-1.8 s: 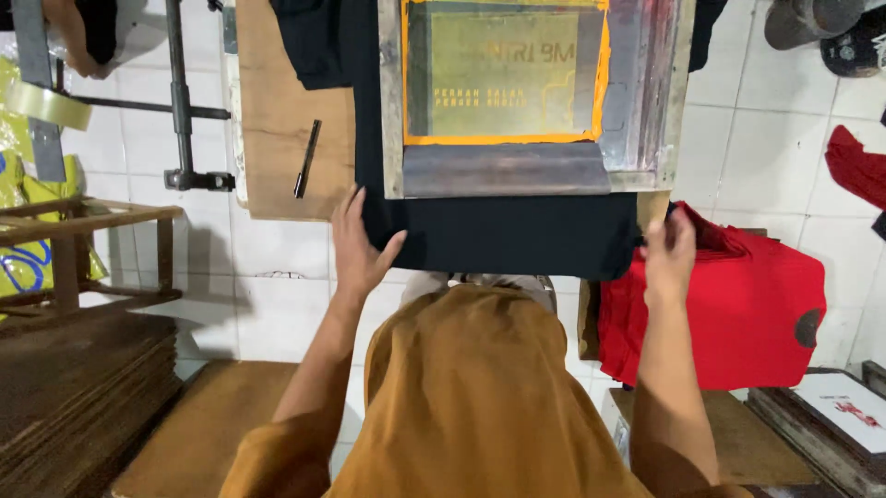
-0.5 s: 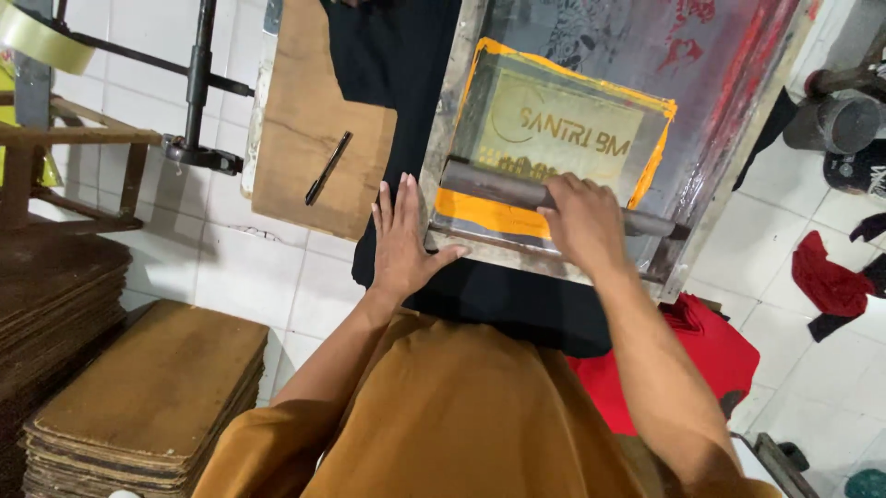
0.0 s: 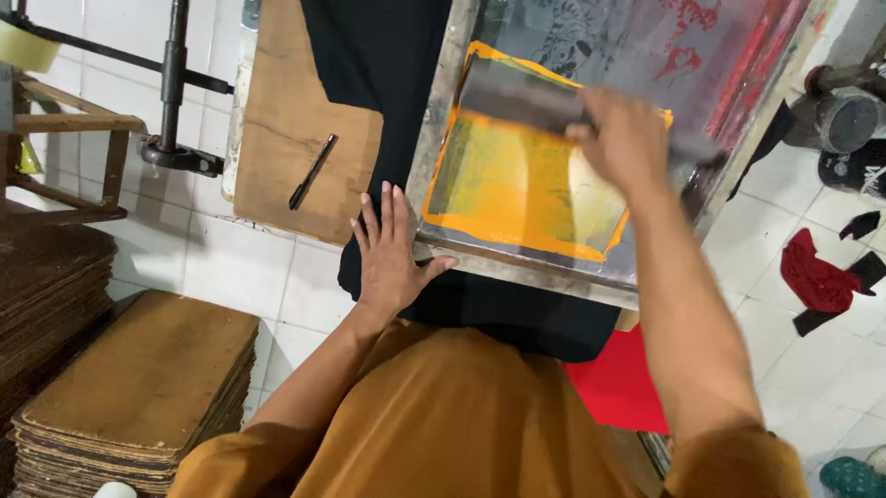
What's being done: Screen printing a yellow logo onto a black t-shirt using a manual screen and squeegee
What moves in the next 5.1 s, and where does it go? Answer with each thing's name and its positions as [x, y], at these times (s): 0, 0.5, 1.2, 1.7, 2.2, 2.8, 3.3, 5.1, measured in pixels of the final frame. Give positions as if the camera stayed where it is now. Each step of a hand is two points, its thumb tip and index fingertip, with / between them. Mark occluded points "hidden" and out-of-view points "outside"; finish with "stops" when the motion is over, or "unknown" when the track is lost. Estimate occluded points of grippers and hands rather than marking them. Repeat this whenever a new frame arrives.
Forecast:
wooden screen printing frame: [616, 104] [617, 90] [616, 94] [612, 110] [612, 108] [664, 158] [760, 373] [816, 399]
gray squeegee: [588, 118] [589, 135] [597, 98] [538, 244] [519, 262] [522, 303] [569, 446] [588, 451]
left hand: [459, 260]/[399, 189] [459, 257]/[399, 185] [457, 257]/[398, 186] [456, 265]/[403, 185] [432, 265]/[409, 185] [438, 298]/[416, 229] [504, 417]/[521, 334] [525, 409]/[552, 332]
right hand: [571, 134]/[581, 108] [579, 150]/[571, 130] [587, 122]/[580, 104] [526, 245]/[519, 229] [670, 233]/[681, 249] [693, 308]/[679, 337] [715, 484]/[686, 481] outside

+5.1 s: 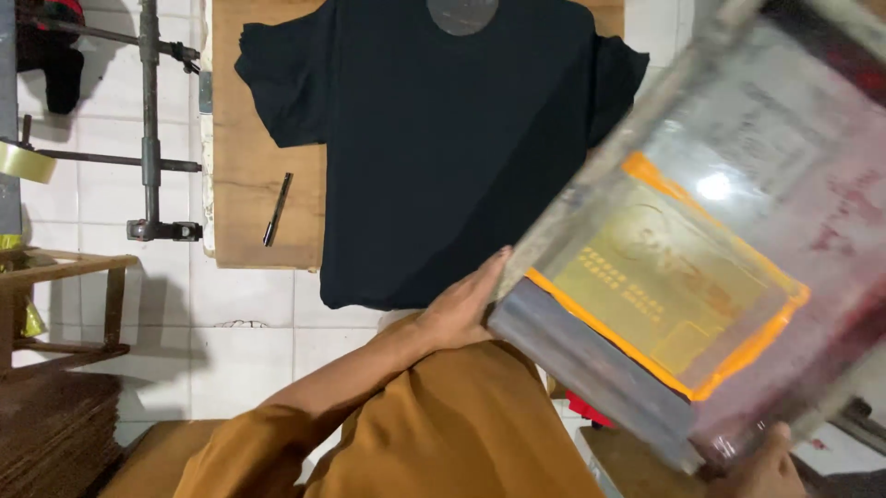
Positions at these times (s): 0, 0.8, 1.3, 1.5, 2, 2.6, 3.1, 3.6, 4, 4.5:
wooden screen printing frame: [755, 235] [498, 81] [492, 76] [492, 78] [497, 85] [495, 79] [493, 83] [493, 87] [489, 95] [489, 97]
gray squeegee: [592, 371] [465, 227] [462, 222] [461, 226] stops
left hand: [511, 337]/[505, 252] [400, 238]/[349, 178] [400, 230]/[347, 172] [398, 231]/[346, 178] [400, 248]/[348, 191] [397, 247]/[347, 187] [391, 245]/[345, 187] [390, 254]/[348, 190] [393, 249]/[348, 188] [392, 247]/[347, 187]
right hand: [783, 426]/[733, 446] [609, 192]/[598, 208] [605, 189]/[596, 204] [603, 193]/[595, 208] [603, 184]/[607, 211] [603, 181]/[610, 211] [603, 193]/[602, 207] stops

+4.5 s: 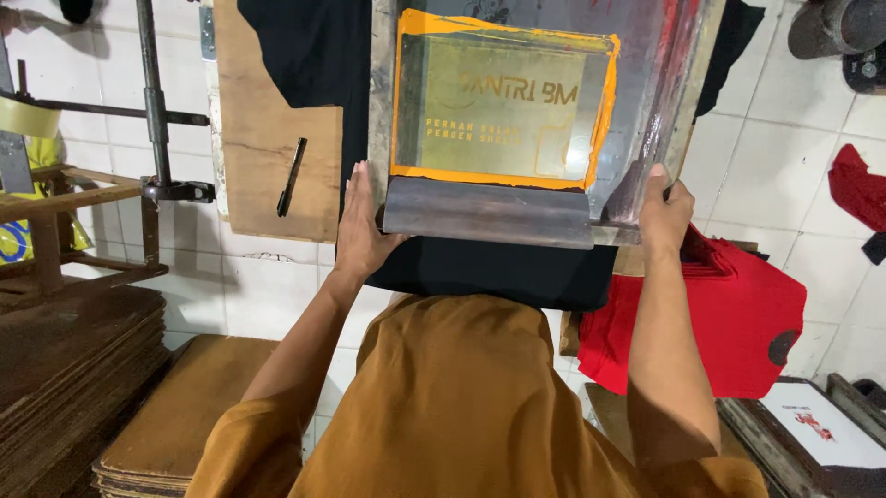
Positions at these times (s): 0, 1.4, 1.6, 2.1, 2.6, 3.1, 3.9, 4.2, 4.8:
wooden screen printing frame: [543, 55] [531, 37] [536, 31] [542, 17] [542, 21] [537, 35] [547, 37] [565, 32] [752, 247]
gray squeegee: [487, 213] [506, 181] [516, 104] [515, 102] [504, 157] [515, 113] [490, 210] [492, 212] [577, 372]
left hand: [411, 230]/[364, 164] [421, 219]/[368, 157] [419, 219]/[367, 157] [420, 221]/[369, 159] [419, 218]/[368, 157] [418, 221]/[365, 159] [404, 233]/[372, 161] [405, 236]/[374, 169] [486, 350]/[494, 276]
right hand: [659, 175]/[650, 196] [494, 196]/[489, 175] [501, 119]/[508, 106] [504, 117]/[492, 100] [491, 174]/[477, 152] [503, 125]/[489, 108] [651, 158]/[652, 198] [659, 167]/[656, 194] [750, 411]/[732, 445]

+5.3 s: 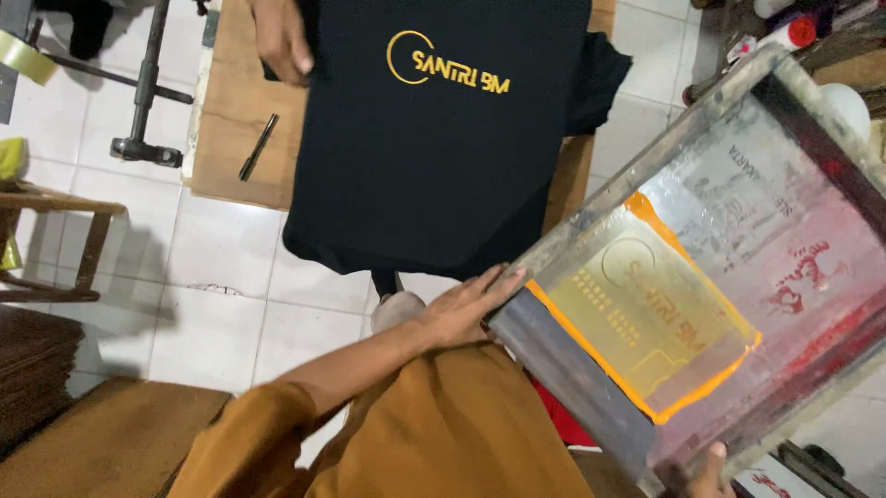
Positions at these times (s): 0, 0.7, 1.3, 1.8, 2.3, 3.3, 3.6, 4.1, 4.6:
wooden screen printing frame: [727, 277] [769, 314] [647, 181] [496, 65] [487, 53] [486, 48] [487, 51] [483, 63] [484, 61]
gray squeegee: [570, 387] [597, 406] [504, 301] [439, 204] [438, 182] [440, 180] [440, 183] [437, 188] [438, 179]
left hand: [501, 346]/[522, 273] [532, 372]/[564, 301] [430, 270]/[420, 188] [369, 207]/[335, 141] [367, 184]/[333, 126] [369, 195]/[335, 132] [368, 194]/[334, 132] [362, 189]/[333, 130] [365, 187]/[335, 120]
right hand: [718, 442]/[698, 462] [737, 466]/[705, 471] [669, 362]/[649, 401] [583, 192]/[576, 210] [575, 171]/[567, 191] [574, 157]/[582, 183] [575, 161]/[577, 188] [576, 176]/[568, 194] [563, 158]/[575, 167]

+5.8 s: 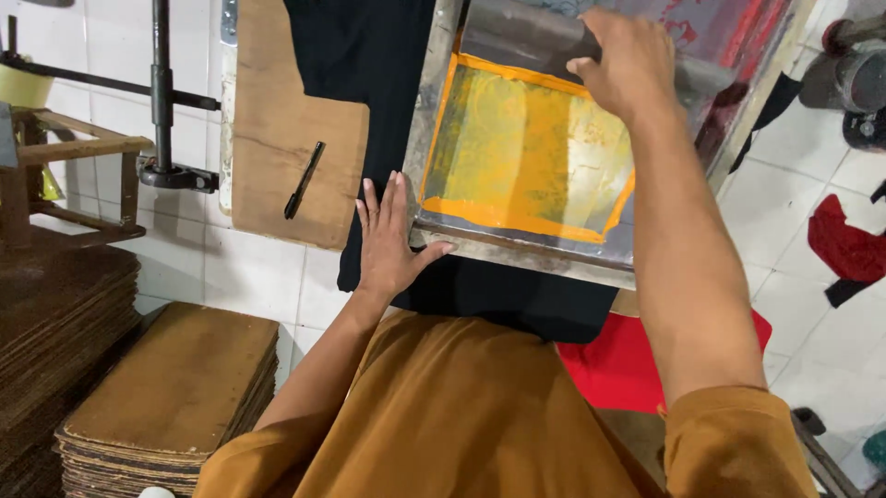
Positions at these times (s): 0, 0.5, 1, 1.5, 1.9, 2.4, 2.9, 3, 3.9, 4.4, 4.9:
wooden screen printing frame: [602, 80] [620, 73] [604, 81] [600, 91] [600, 82] [610, 78] [720, 210] [746, 261] outside outside [828, 405]
gray squeegee: [592, 53] [597, 78] [546, 203] [554, 169] [522, 244] [512, 242] [548, 348] [558, 384] outside outside [611, 451]
left hand: [453, 246]/[399, 178] [456, 249]/[402, 174] [455, 245]/[402, 173] [453, 249]/[400, 175] [440, 262]/[399, 174] [433, 255]/[402, 179] [471, 329]/[451, 258] [482, 356]/[476, 277] outside/[590, 438] outside/[586, 461] [548, 447]/[581, 390]
right hand: [569, 62]/[602, 56] [581, 93]/[577, 68] [531, 218]/[521, 196] [534, 174]/[526, 156] [547, 248]/[591, 231] [680, 217]/[669, 252] [719, 378]/[698, 399] [722, 433]/[692, 446] unknown

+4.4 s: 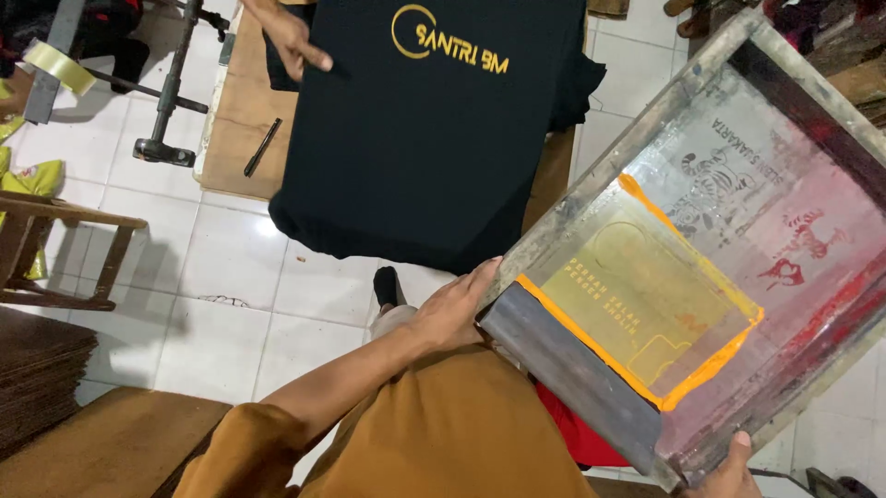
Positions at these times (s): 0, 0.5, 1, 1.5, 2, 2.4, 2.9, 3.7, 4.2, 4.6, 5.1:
wooden screen printing frame: [720, 256] [693, 222] [588, 142] [465, 80] [468, 79] [465, 67] [467, 74] [465, 75] [466, 75] [465, 87] [465, 84]
gray squeegee: [570, 376] [557, 344] [476, 265] [426, 192] [430, 190] [427, 180] [427, 185] [426, 184] [427, 186] stops
left hand: [489, 347]/[499, 259] [476, 286]/[485, 209] [409, 239]/[404, 173] [365, 193]/[336, 140] [368, 197]/[338, 146] [367, 193]/[335, 142] [364, 185]/[336, 132] [362, 179]/[335, 132] [363, 183]/[335, 135] [363, 191]/[333, 144] [362, 196]/[336, 143]

